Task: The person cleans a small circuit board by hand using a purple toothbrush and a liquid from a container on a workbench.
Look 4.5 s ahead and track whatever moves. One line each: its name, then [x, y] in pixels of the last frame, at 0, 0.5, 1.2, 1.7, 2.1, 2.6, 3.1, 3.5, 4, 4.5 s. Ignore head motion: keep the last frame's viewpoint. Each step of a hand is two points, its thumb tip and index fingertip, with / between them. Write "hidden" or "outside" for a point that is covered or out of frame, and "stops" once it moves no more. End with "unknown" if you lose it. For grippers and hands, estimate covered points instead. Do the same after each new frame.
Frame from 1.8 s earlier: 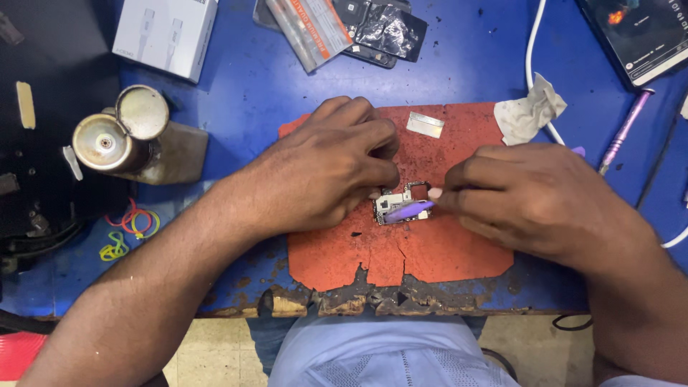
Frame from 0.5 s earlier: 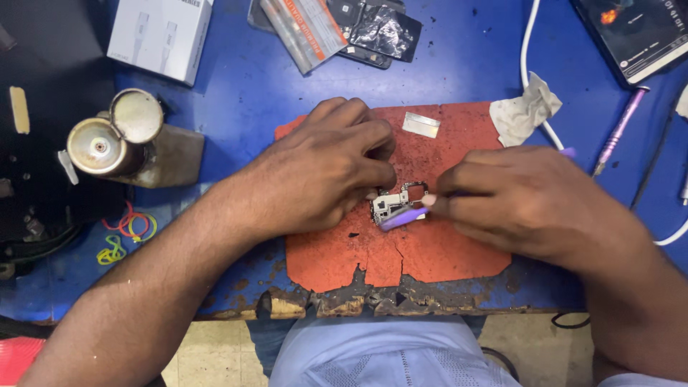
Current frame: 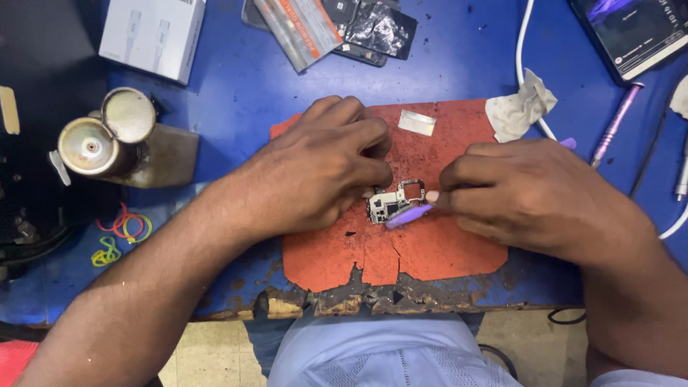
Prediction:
purple toothbrush: [420, 211] [434, 207] [430, 195] [418, 199] [433, 195] [435, 191] [440, 192] [424, 205] [417, 205] [407, 199]
right hand: [469, 220]/[453, 207] [480, 217]/[467, 204] [464, 205]/[451, 188] [458, 206]/[445, 192] [468, 204]/[458, 188] [484, 190]/[457, 179] [484, 191]/[464, 182] [480, 190]/[455, 182] [473, 186]/[449, 183] [458, 194]/[426, 184]

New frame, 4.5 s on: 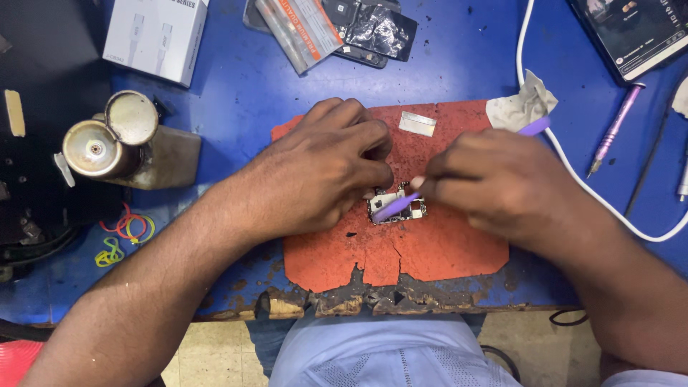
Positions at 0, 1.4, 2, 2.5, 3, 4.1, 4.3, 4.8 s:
purple toothbrush: [406, 201] [399, 209] [407, 210] [405, 212] [430, 207] [429, 192] stops
right hand: [457, 195]/[426, 185] [459, 213]/[423, 194] [456, 208]/[424, 194] [459, 211]/[430, 197] [474, 210]/[436, 192] [489, 193]/[453, 180] [486, 198]/[448, 182] [482, 196]/[445, 183]

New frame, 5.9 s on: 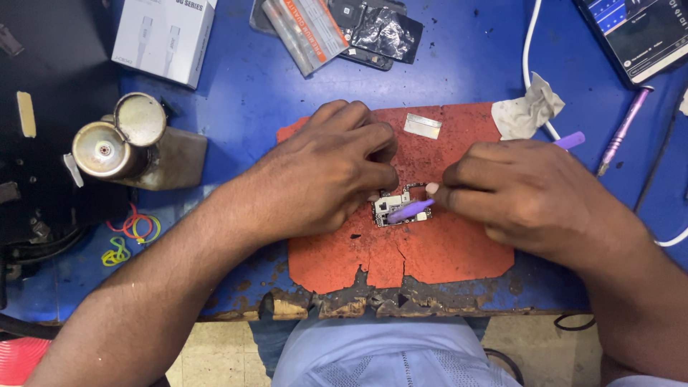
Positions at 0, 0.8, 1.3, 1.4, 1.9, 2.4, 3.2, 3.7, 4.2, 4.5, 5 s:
purple toothbrush: [421, 206] [437, 201] [438, 198] [440, 206] [431, 209] [419, 202] [413, 208] [400, 210] [429, 197] [434, 195] [440, 194]
right hand: [470, 205]/[445, 193] [498, 201]/[459, 188] [496, 207]/[461, 189] [497, 210]/[457, 193] [489, 222]/[449, 204] [477, 208]/[437, 191] [469, 214]/[427, 200] [469, 214]/[421, 196] [492, 209]/[442, 191] [495, 206]/[450, 191] [490, 190]/[460, 180]

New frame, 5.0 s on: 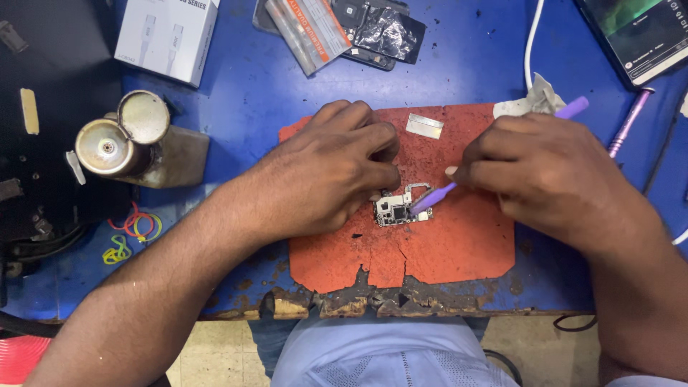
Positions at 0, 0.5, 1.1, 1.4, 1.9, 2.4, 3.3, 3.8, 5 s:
purple toothbrush: [442, 193] [431, 198] [433, 190] [433, 191] [434, 187] [436, 192] [423, 201] [414, 198] [442, 178]
left hand: [370, 198]/[388, 189] [369, 197]/[389, 189] [366, 199]/[387, 190] [367, 198]/[388, 189] [367, 196]/[386, 189] [366, 198]/[388, 189] [369, 196]/[389, 189] [368, 194]/[387, 187] [367, 183]/[385, 169]
right hand: [492, 189]/[462, 180] [471, 177]/[446, 176] [461, 182]/[449, 177] [458, 183]/[446, 176] [459, 176]/[444, 169] [458, 181]/[448, 174] [450, 180]/[438, 173] [460, 188]/[438, 183] [489, 172]/[470, 165]

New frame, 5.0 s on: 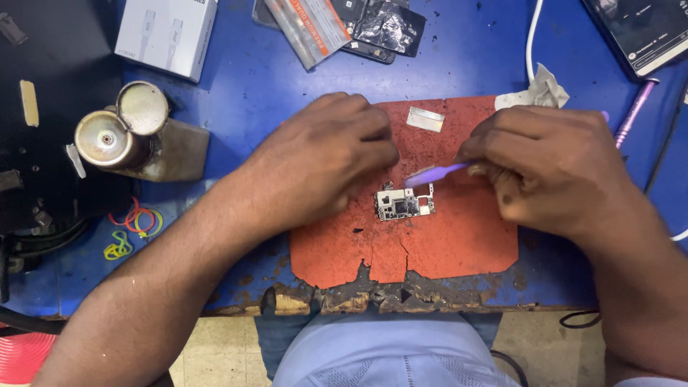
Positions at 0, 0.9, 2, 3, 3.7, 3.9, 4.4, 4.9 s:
purple toothbrush: [444, 171] [412, 200] [412, 199] [431, 184] [410, 209] [429, 205] [421, 210] [442, 201]
left hand: [367, 176]/[386, 161] [354, 151]/[369, 140] [356, 155]/[368, 144] stops
right hand: [491, 165]/[472, 157] [473, 209]/[442, 196] [476, 209]/[443, 191] [462, 183]/[440, 177] [477, 219]/[440, 201] [486, 225]/[445, 200] [492, 220]/[452, 200] [501, 217]/[456, 194]

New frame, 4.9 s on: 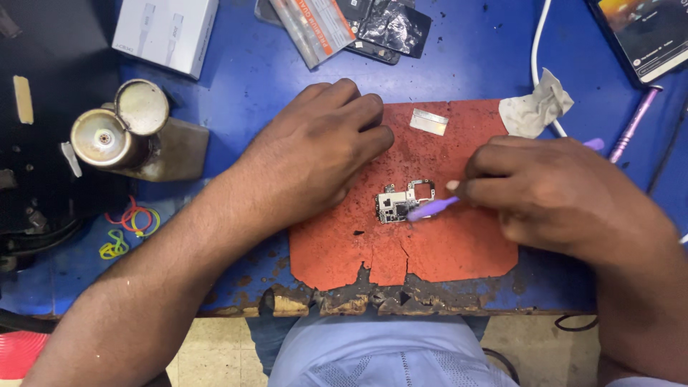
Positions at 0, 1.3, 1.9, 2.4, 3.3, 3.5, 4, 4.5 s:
purple toothbrush: [444, 204] [420, 199] [421, 200] [427, 196] [410, 207] [429, 186] [418, 192] [412, 197]
right hand: [503, 222]/[458, 198] [481, 202]/[461, 190] [480, 203]/[463, 195] [473, 196]/[451, 188] [454, 193]/[439, 186] [455, 184]/[438, 177] [451, 189]/[438, 183] [443, 192]/[432, 182]

